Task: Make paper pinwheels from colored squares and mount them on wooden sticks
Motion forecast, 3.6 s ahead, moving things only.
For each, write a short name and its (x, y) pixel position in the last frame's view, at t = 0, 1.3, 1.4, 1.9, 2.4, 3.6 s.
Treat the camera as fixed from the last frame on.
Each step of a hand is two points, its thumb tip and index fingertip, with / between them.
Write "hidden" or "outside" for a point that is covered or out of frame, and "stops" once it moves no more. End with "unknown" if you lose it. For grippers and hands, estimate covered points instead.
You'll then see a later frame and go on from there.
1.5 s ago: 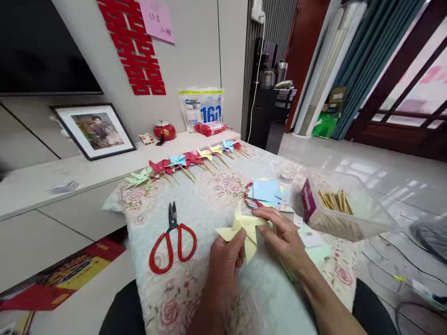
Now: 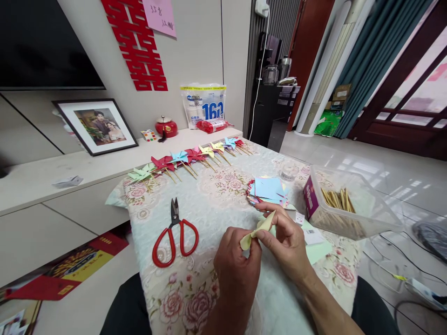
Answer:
yellow paper pinwheel on a stick: (256, 233) (230, 220) (230, 219) (224, 212) (233, 207) (252, 188)
left hand: (249, 236)/(254, 243) (237, 222)/(234, 226) (237, 222)/(234, 227) (224, 217)/(227, 224) (233, 225)/(222, 220) (227, 228)/(223, 215)
right hand: (259, 230)/(263, 234) (250, 236)/(240, 225) (253, 231)/(245, 223) (236, 268)/(242, 272) (240, 261)/(247, 264) (246, 231)/(248, 241)

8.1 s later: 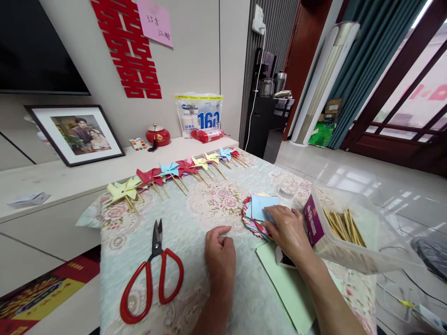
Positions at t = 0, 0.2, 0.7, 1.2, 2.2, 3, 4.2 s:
light blue paper square: (265, 207) (265, 207) (264, 205) (269, 205) (231, 232) (239, 237) (229, 247)
right hand: (268, 219)/(264, 213) (268, 218)/(264, 214) (273, 214)/(266, 213) (285, 210)/(277, 204) (254, 234)/(248, 215) (253, 234)/(249, 233) (242, 252)/(234, 233)

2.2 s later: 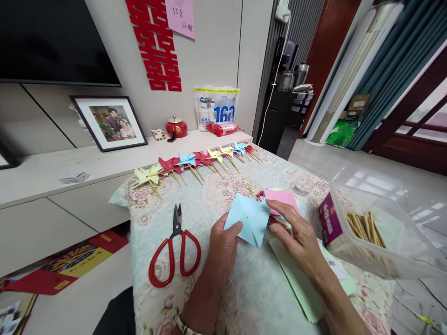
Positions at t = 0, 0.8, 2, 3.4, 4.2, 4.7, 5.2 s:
light blue paper square: (248, 220) (255, 225) (243, 234) (238, 238) (244, 239) (242, 235) (247, 233)
left hand: (247, 221)/(243, 210) (244, 228)/(247, 226) (237, 234)/(234, 242) (250, 275)/(252, 250) (253, 272)/(252, 252) (248, 271)/(249, 246) (248, 269)/(256, 250)
right hand: (270, 224)/(265, 205) (269, 224)/(265, 222) (255, 240)/(248, 223) (255, 249)/(252, 253) (270, 224)/(261, 215) (269, 224)/(258, 218) (261, 240)/(253, 235)

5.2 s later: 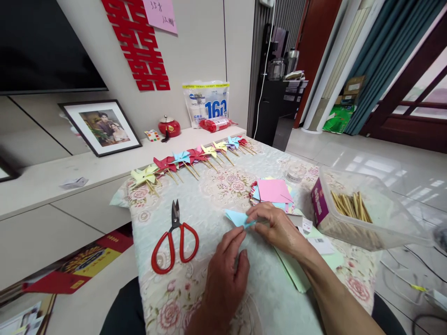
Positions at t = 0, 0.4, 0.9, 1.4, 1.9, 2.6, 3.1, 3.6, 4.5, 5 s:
light blue paper square: (240, 220) (240, 226) (229, 231) (234, 232) (241, 240) (234, 234) (231, 231) (232, 234) stops
left hand: (240, 251)/(247, 233) (227, 231)/(233, 233) (232, 236)/(234, 230) (237, 239)/(237, 233) (236, 244)/(240, 241) (220, 254)/(236, 242) (221, 258)/(234, 242) (216, 254)/(229, 234) (212, 261)/(230, 240) (207, 261)/(230, 243)
right hand: (253, 225)/(245, 221) (250, 223)/(242, 228) (238, 236)/(232, 239) (241, 233)/(236, 236) (244, 234)/(234, 228) (258, 239)/(242, 247) (253, 243)/(242, 253) (251, 244)/(242, 253) (255, 246)/(242, 253) (260, 251)/(248, 259)

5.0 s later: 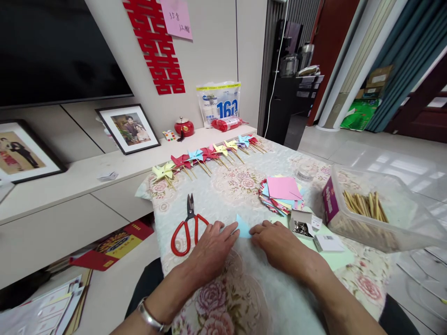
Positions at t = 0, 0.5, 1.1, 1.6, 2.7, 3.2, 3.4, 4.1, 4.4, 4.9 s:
light blue paper square: (243, 227) (243, 228) (245, 229) (247, 229) (244, 216) (248, 219) (249, 221) (244, 216) (246, 218) (249, 222)
left hand: (219, 248)/(240, 234) (233, 231)/(240, 231) (239, 230)/(238, 215) (240, 233)/(242, 219) (238, 214)/(237, 213) (242, 215)/(241, 215) (241, 215)/(241, 215) (242, 215)/(242, 217) (244, 216)/(246, 218) (248, 218)/(248, 222)

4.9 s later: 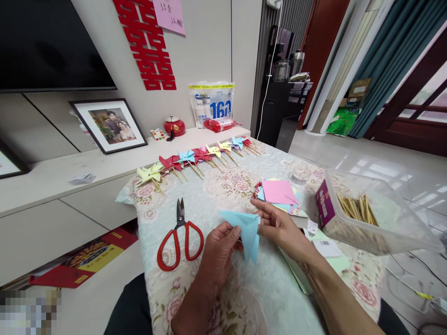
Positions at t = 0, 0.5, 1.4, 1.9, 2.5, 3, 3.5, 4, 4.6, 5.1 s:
light blue paper square: (246, 231) (253, 220) (247, 229) (248, 237) (250, 244) (234, 222) (237, 212) (230, 217) (225, 219) (227, 220)
left hand: (245, 227)/(245, 230) (256, 239)/(237, 210) (243, 232)/(247, 219) (250, 244)/(251, 238) (250, 245)/(252, 238) (232, 223)/(233, 216) (228, 219)/(229, 213) (233, 218)/(231, 206) (231, 220)/(229, 217) (232, 222)/(230, 224)
right hand: (252, 227)/(248, 202) (256, 223)/(253, 197) (258, 219)/(259, 190) (258, 222)/(256, 190) (253, 225)/(248, 196) (249, 227)/(250, 198) (249, 219)/(255, 193) (243, 227)/(246, 200) (248, 230)/(235, 228) (243, 234)/(232, 238)

